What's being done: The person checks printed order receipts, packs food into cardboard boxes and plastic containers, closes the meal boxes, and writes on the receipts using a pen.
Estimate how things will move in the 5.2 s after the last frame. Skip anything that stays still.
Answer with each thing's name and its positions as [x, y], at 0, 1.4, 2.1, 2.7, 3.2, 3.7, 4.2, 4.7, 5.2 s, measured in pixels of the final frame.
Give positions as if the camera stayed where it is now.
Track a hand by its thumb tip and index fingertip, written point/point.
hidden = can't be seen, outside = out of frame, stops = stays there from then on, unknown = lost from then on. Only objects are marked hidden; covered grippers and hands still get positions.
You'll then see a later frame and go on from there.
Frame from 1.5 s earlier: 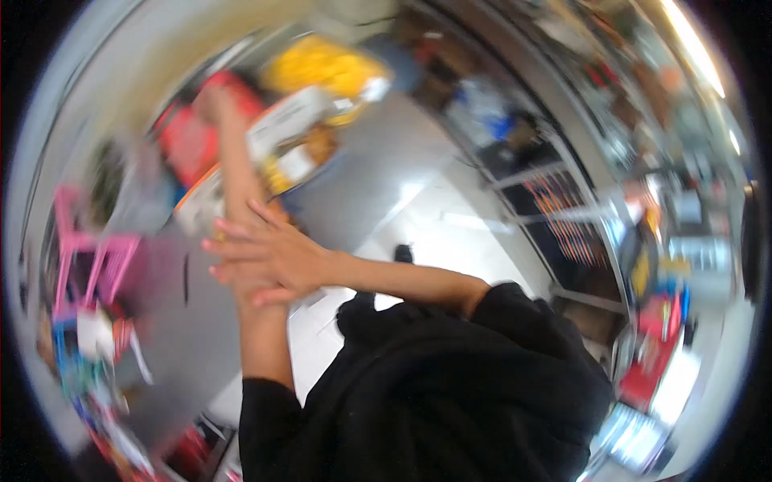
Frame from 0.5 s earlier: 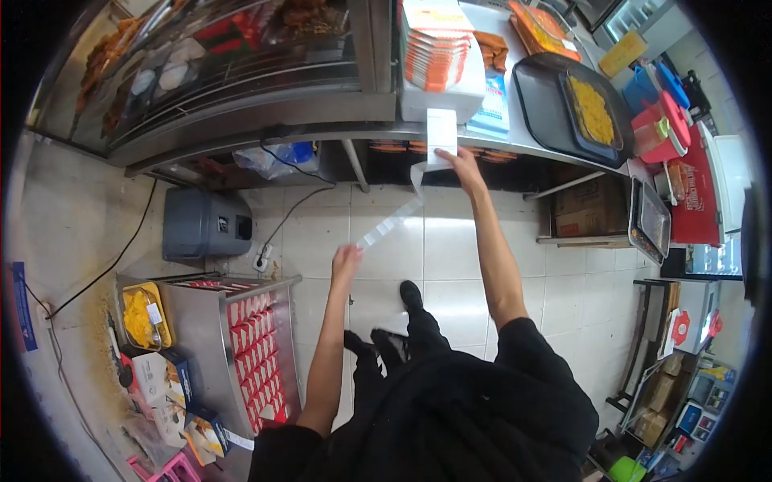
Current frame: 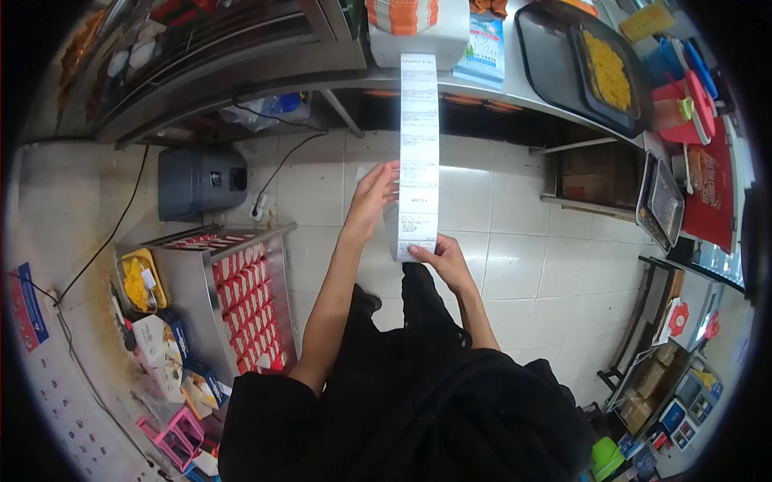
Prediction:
long white label strip: [419, 169] [417, 180] [422, 181] [421, 183] [451, 209] [432, 207] [423, 195] [427, 186] [383, 213]
small white order sticker: hidden [458, 226] [355, 332] [348, 305] [362, 293] [363, 330] [370, 331] [379, 318] [273, 423]
small white order sticker: hidden hidden hidden [423, 277] [328, 425] [351, 371] [360, 398] [365, 388] [325, 449]
small white order sticker: hidden hidden hidden hidden hidden hidden [445, 332] [323, 388] [247, 411]
left hand: [388, 166]/[401, 165] [409, 252]/[411, 237] [416, 290]/[418, 276] [415, 283]/[421, 262] [434, 295]/[439, 266] [430, 322]/[429, 296] [429, 310]/[429, 292] [426, 304]/[423, 282] [254, 426]/[258, 402]
right hand: [413, 249]/[409, 239] [441, 233]/[448, 225] [430, 290]/[430, 280] [427, 269]/[423, 260] [339, 430]/[341, 430] [371, 445]/[371, 447] [446, 334]/[447, 322] [447, 295]/[449, 283] [260, 413]/[255, 407]

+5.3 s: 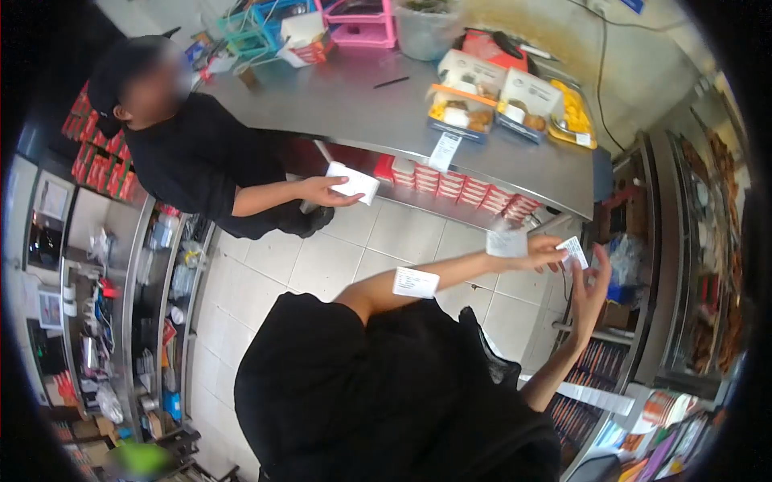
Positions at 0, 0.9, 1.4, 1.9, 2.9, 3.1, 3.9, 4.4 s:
small white order sticker: [507, 243] [340, 127] [380, 149] [426, 179] [310, 138] [310, 147] [330, 165] [294, 126]
small white order sticker: [415, 283] [321, 169] [359, 191] [376, 205] [282, 164] [278, 170] [288, 186] [281, 156]
orange cardboard meal box: [461, 112] [461, 109] [461, 106] [456, 109] [336, 79] stops
white printed order receipt: [444, 151] [444, 151] [444, 151] [444, 147] [346, 114] [346, 114] [346, 116] [343, 106]
white printed order receipt: hidden [386, 107] [399, 126] [427, 154] [309, 119] [314, 128] [343, 147] [287, 110]
black pen: [391, 82] [391, 82] [391, 82] [391, 82] [387, 85] [398, 101] [374, 142] [405, 106]
left hand: [565, 255]/[567, 258] [384, 114]/[380, 109] [411, 136]/[410, 129] [434, 162]/[439, 156] [321, 116]/[319, 111] [324, 127]/[322, 121] [348, 150]/[347, 138] [306, 104]/[297, 102]
right hand: [577, 264]/[578, 260] [462, 127]/[464, 125] [461, 125]/[468, 110] [483, 126]/[485, 130] [384, 79]/[383, 73] [394, 93]/[393, 89] [355, 125]/[355, 125] [390, 90]/[399, 100]

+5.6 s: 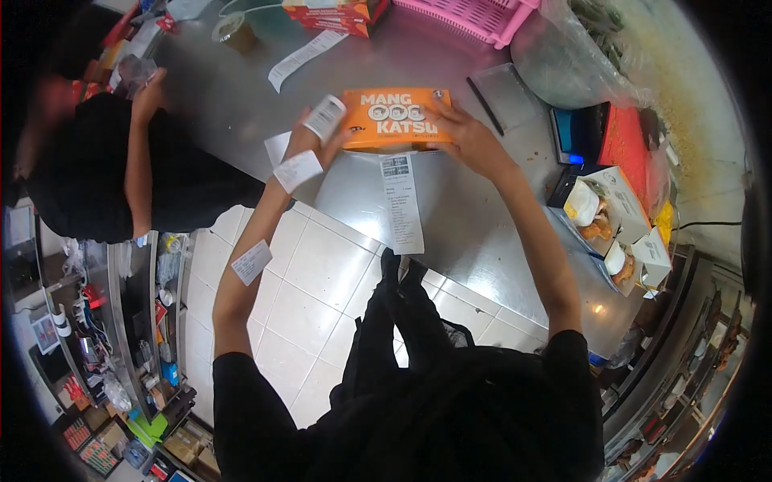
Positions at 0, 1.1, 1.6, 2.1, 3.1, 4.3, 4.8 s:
small white order sticker: [298, 170] [361, 144] [514, 187] [591, 260] [570, 248] hidden hidden
small white order sticker: [251, 261] [293, 237] [384, 250] [453, 273] [456, 296] [442, 248] [437, 246]
orange cardboard meal box: [596, 207] [596, 207] [596, 207] [596, 207] [581, 214] [569, 220] [565, 216]
white printed order receipt: [322, 118] [388, 109] [522, 119] [556, 163] [549, 234] [558, 176] [556, 203]
left hand: [346, 132]/[345, 111] [400, 124]/[383, 112] [512, 155]/[515, 127] [565, 194]/[565, 174] [556, 241]/[562, 229] [566, 204]/[561, 185] [556, 230]/[563, 215]
right hand: [434, 142]/[429, 106] [434, 136]/[430, 114] [519, 191]/[536, 172] [594, 267]/[600, 266] [574, 258]/[597, 248] [598, 255]/[610, 238] [583, 260]/[590, 241]

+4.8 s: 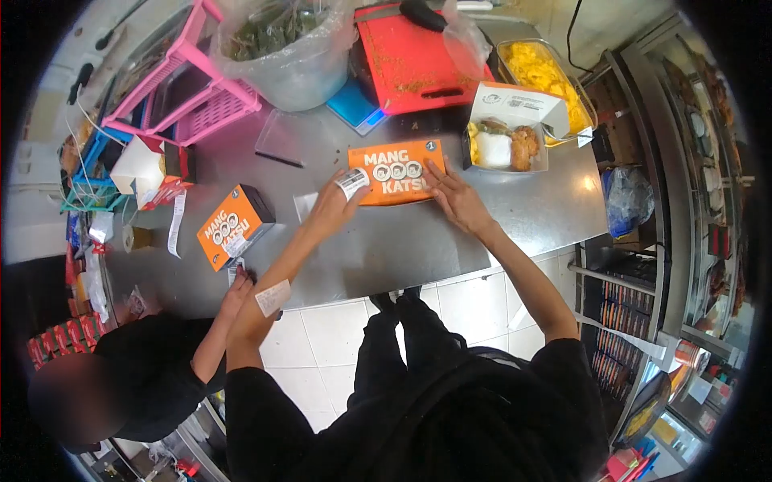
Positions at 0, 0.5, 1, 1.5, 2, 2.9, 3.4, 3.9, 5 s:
small white order sticker: hidden [410, 188] [296, 223] [207, 253] hidden hidden hidden hidden hidden
small white order sticker: [274, 298] [312, 285] [301, 410] [233, 381] [236, 284] [506, 171] [491, 193] [477, 193] [479, 199]
orange cardboard meal box: [396, 172] [396, 171] [295, 202] [220, 225] [214, 228] stops
orange cardboard meal box: [511, 133] [511, 133] [511, 133] [511, 133] [511, 133] [515, 128] [513, 156] [497, 153] [494, 161]
white printed order receipt: [351, 183] [332, 202] [242, 315] [155, 291] [239, 141] [453, 167] [426, 203] [448, 205] [448, 111]
left hand: [372, 201]/[371, 183] [398, 178]/[392, 168] [247, 305]/[250, 298] [158, 279]/[168, 276] [293, 61]/[280, 72] [498, 176]/[503, 163] [467, 170]/[459, 152] [459, 191]/[449, 186] [454, 127]/[446, 109]
right hand: [434, 193]/[426, 172] [426, 204]/[425, 169] [312, 233]/[269, 188] [211, 250]/[178, 224] [243, 290]/[230, 278] [525, 176]/[520, 166] [548, 175]/[577, 154] [490, 203]/[498, 193] [560, 167]/[562, 158]

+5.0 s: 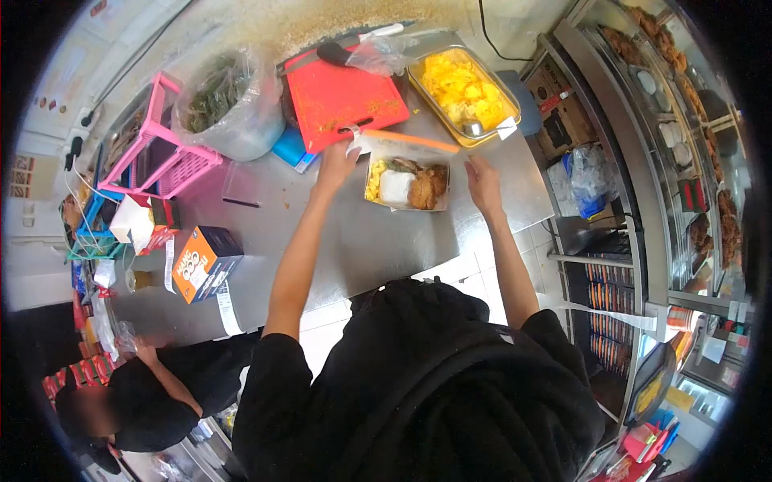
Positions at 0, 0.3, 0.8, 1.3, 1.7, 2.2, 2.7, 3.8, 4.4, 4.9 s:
long white label strip: [600, 313] [600, 313] [600, 313] [600, 313] [600, 313] [600, 313] [600, 313] [600, 313] [601, 308] [602, 335]
orange cardboard meal box: [407, 174] [407, 184] [409, 182] [407, 179] [391, 174] [201, 249] [185, 267] [185, 267] hidden hidden
white printed order receipt: [355, 141] [356, 173] [371, 190] [373, 202] [367, 198] [218, 364] [192, 385] [633, 370] [643, 332] [646, 329]
left hand: [362, 154]/[354, 139] [367, 182]/[365, 177] [375, 195]/[377, 173] [363, 210]/[380, 185] [363, 203]/[377, 180] [188, 373]/[188, 337] [161, 398]/[149, 356] [643, 354]/[655, 338] [648, 330]/[646, 328] [650, 329]/[646, 330]
right hand: [467, 165]/[468, 156] [454, 187]/[455, 176] [437, 201]/[433, 173] [413, 207]/[415, 187] [403, 186]/[403, 145] [222, 265]/[181, 242] [195, 335]/[194, 325] [614, 402]/[596, 409] [640, 329]/[642, 328] [632, 363]/[632, 359]

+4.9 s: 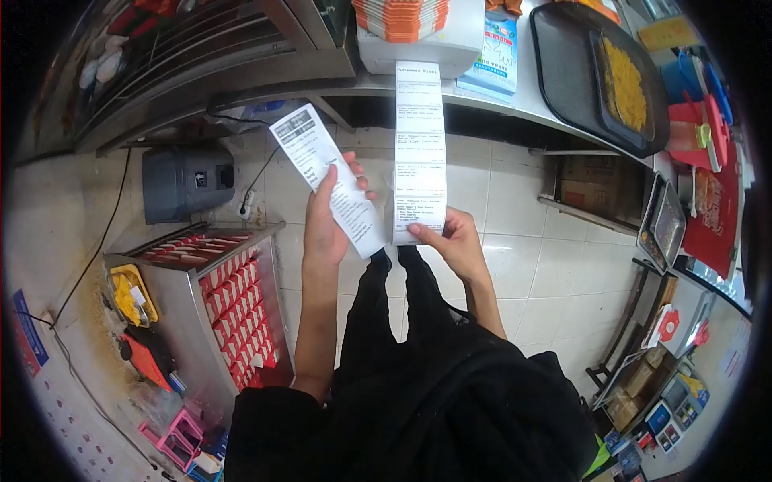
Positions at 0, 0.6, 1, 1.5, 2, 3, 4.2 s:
long white label strip: [420, 163] [422, 169] [437, 159] [439, 162] [438, 161] [426, 166] [422, 153]
white printed order receipt: [328, 181] [363, 166] [318, 168] [318, 159] [324, 153] [304, 167] [327, 174]
left hand: [332, 167]/[352, 156] [383, 164]/[392, 154] [288, 143]/[345, 135] [285, 133]/[340, 122] [290, 129]/[353, 119] [253, 136]/[334, 113] [368, 174]/[374, 158]
right hand: [413, 228]/[410, 215] [415, 241]/[412, 227] [416, 239]/[415, 227] [413, 239]/[412, 227] [415, 239]/[415, 227] [434, 269]/[427, 256] [446, 260]/[438, 252]

